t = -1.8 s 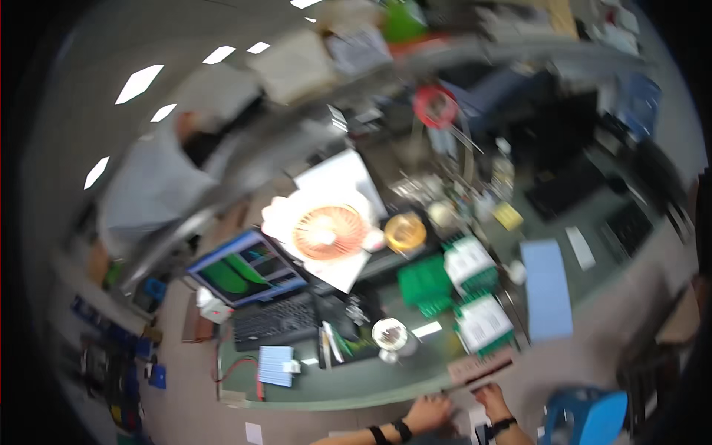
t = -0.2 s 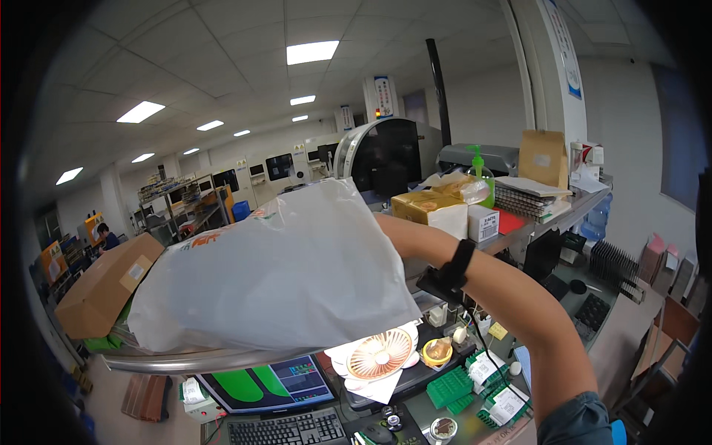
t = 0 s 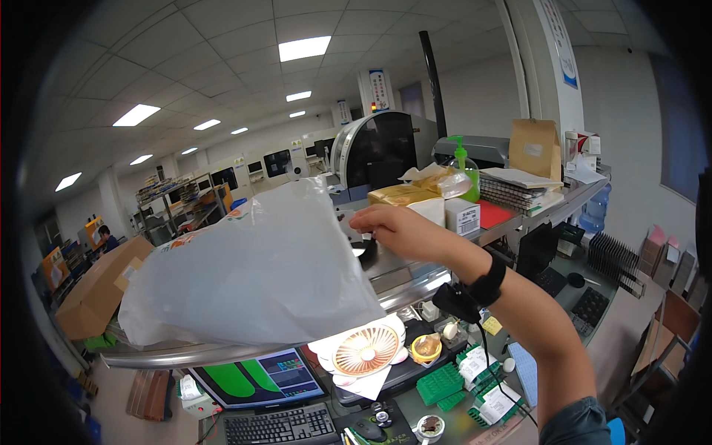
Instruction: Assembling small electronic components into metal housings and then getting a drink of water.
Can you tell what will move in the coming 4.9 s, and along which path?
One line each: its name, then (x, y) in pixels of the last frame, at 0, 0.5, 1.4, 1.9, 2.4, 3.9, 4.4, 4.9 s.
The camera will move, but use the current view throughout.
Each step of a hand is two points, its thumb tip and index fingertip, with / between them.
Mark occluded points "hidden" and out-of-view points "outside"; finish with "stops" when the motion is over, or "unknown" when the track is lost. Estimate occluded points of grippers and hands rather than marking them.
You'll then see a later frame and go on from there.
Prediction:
white plastic bag with black handles: (256, 273) (304, 258) (241, 269) (261, 258) (251, 266) (266, 291) stops
clear packet with dark bits: (350, 224) (486, 259) (533, 322) (525, 323) (521, 327) (422, 424) (436, 440) (441, 444)
small clear packet with red label: hidden hidden hidden (295, 222) hidden (420, 439) outside hidden
left hand: outside (387, 403)/(382, 383) (295, 245)/(279, 242) (296, 218)/(288, 225) (279, 254)/(267, 255) (413, 428)/(430, 421) (386, 440)/outside outside/(426, 442)
right hand: (374, 232)/(354, 225) (498, 265)/(499, 256) (539, 318)/(542, 312) (531, 320)/(533, 313) (527, 325)/(530, 317) (431, 431)/(428, 416) outside/(436, 437) outside/(445, 444)

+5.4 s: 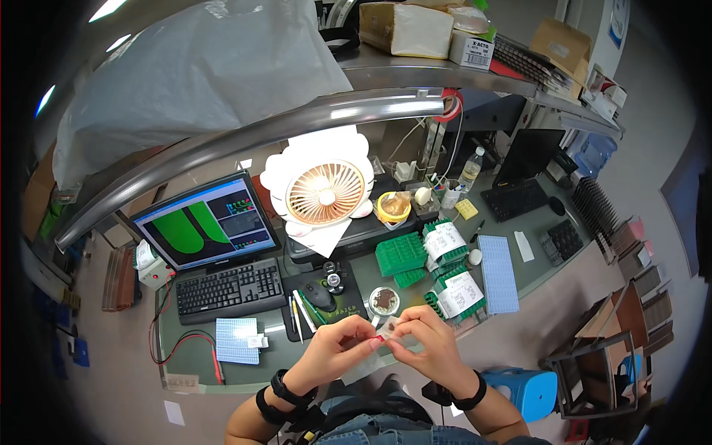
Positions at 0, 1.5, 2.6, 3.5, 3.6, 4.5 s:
clear packet with dark bits: (389, 329) hidden (434, 284) (384, 280) (382, 281) (398, 324)
small clear packet with red label: hidden (352, 361) (379, 305) (368, 329) (368, 329) (354, 341)
shiny round mug lid: (384, 300) (378, 300) (437, 295) (383, 297) stops
left hand: (376, 347)/(371, 341) (362, 348)/(361, 348) (381, 295)/(378, 296) (368, 315)/(369, 315) (369, 316)/(368, 314) (354, 331)/(352, 328)
right hand: (390, 344)/(400, 335) (377, 318)/(384, 286) (426, 308)/(435, 283) (385, 315)/(387, 283) (385, 316)/(384, 284) (408, 322)/(410, 308)

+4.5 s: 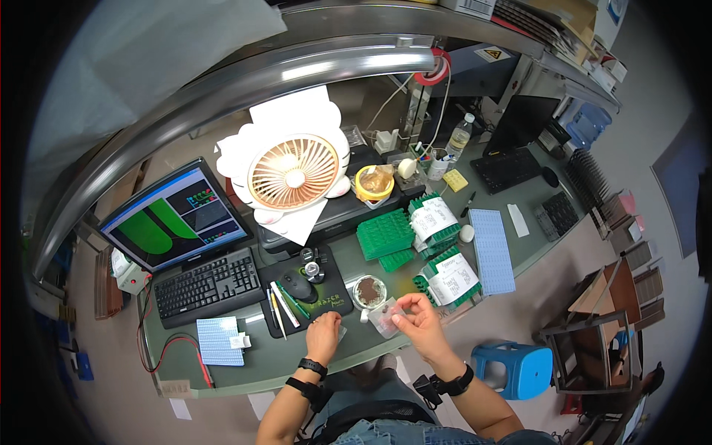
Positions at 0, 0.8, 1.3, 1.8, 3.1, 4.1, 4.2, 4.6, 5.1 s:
clear packet with dark bits: (386, 319) (387, 344) (397, 339) (385, 346) (403, 333) (384, 326) (379, 328) (377, 320) (376, 310)
left hand: (340, 322)/(338, 318) (370, 334)/(381, 346) (378, 341)/(396, 335) (375, 337)/(399, 329) (382, 324)/(379, 315) (398, 328)/(390, 318) (398, 328)/(388, 317) (395, 321)/(391, 323) (399, 319)/(391, 308)
right hand: (397, 317)/(399, 301) (407, 338)/(403, 325) (421, 329)/(407, 329) (411, 342)/(407, 327) (421, 328)/(422, 315) (410, 322)/(415, 314) (408, 325)/(416, 318) (403, 310)/(409, 305) (401, 311)/(403, 306)

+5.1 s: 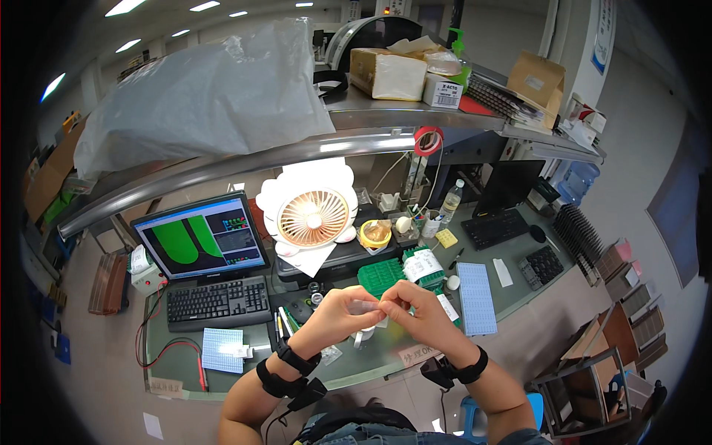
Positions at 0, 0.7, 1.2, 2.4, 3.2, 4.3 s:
clear packet with dark bits: (366, 308) (371, 325) (378, 332) hidden hidden (402, 314)
left hand: (383, 316)/(378, 311) (382, 334)/(384, 334) (378, 324)/(384, 330) (346, 347)/(344, 352) (346, 361)/(348, 361) (375, 339)/(361, 302)
right hand: (384, 308)/(386, 306) (395, 338)/(397, 333) (390, 323)/(394, 323) (387, 383)/(387, 381) (396, 393)/(389, 398) (407, 318)/(405, 313)

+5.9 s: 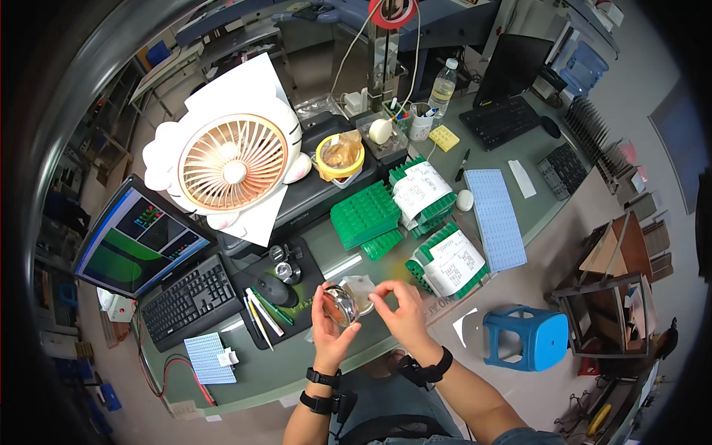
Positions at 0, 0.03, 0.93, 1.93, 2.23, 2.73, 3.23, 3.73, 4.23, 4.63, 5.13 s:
shiny round mug lid: (338, 305) (338, 305) (338, 305) (319, 299) (316, 306) (326, 317) (337, 328) (341, 323) (347, 329) (322, 314) (337, 298)
left hand: (362, 326)/(319, 286) (362, 326)/(319, 286) (362, 326)/(321, 286) (320, 315)/(311, 283) (314, 321)/(311, 290) unknown
right hand: (375, 298)/(381, 286) (374, 299)/(379, 290) (370, 302)/(374, 296) (359, 302)/(364, 296) (359, 303)/(363, 297) (352, 309)/(355, 299) (358, 303)/(361, 291) (365, 298)/(367, 288) (360, 296)/(365, 289) (368, 295)/(377, 289) (370, 294)/(371, 290)

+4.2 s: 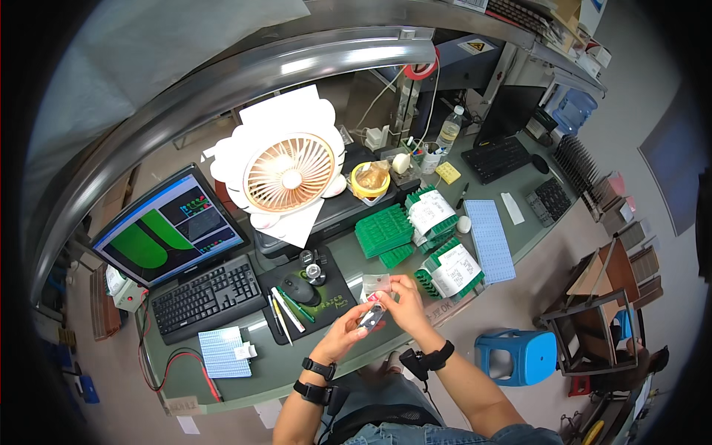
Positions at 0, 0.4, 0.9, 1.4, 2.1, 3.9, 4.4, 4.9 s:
shiny round mug lid: (372, 317) (352, 303) (364, 291) stops
left hand: (367, 331)/(375, 303) (346, 313)/(355, 289) (367, 307)/(362, 281) (366, 306)/(357, 279) (371, 304)/(362, 278) (371, 308)/(358, 280) stops

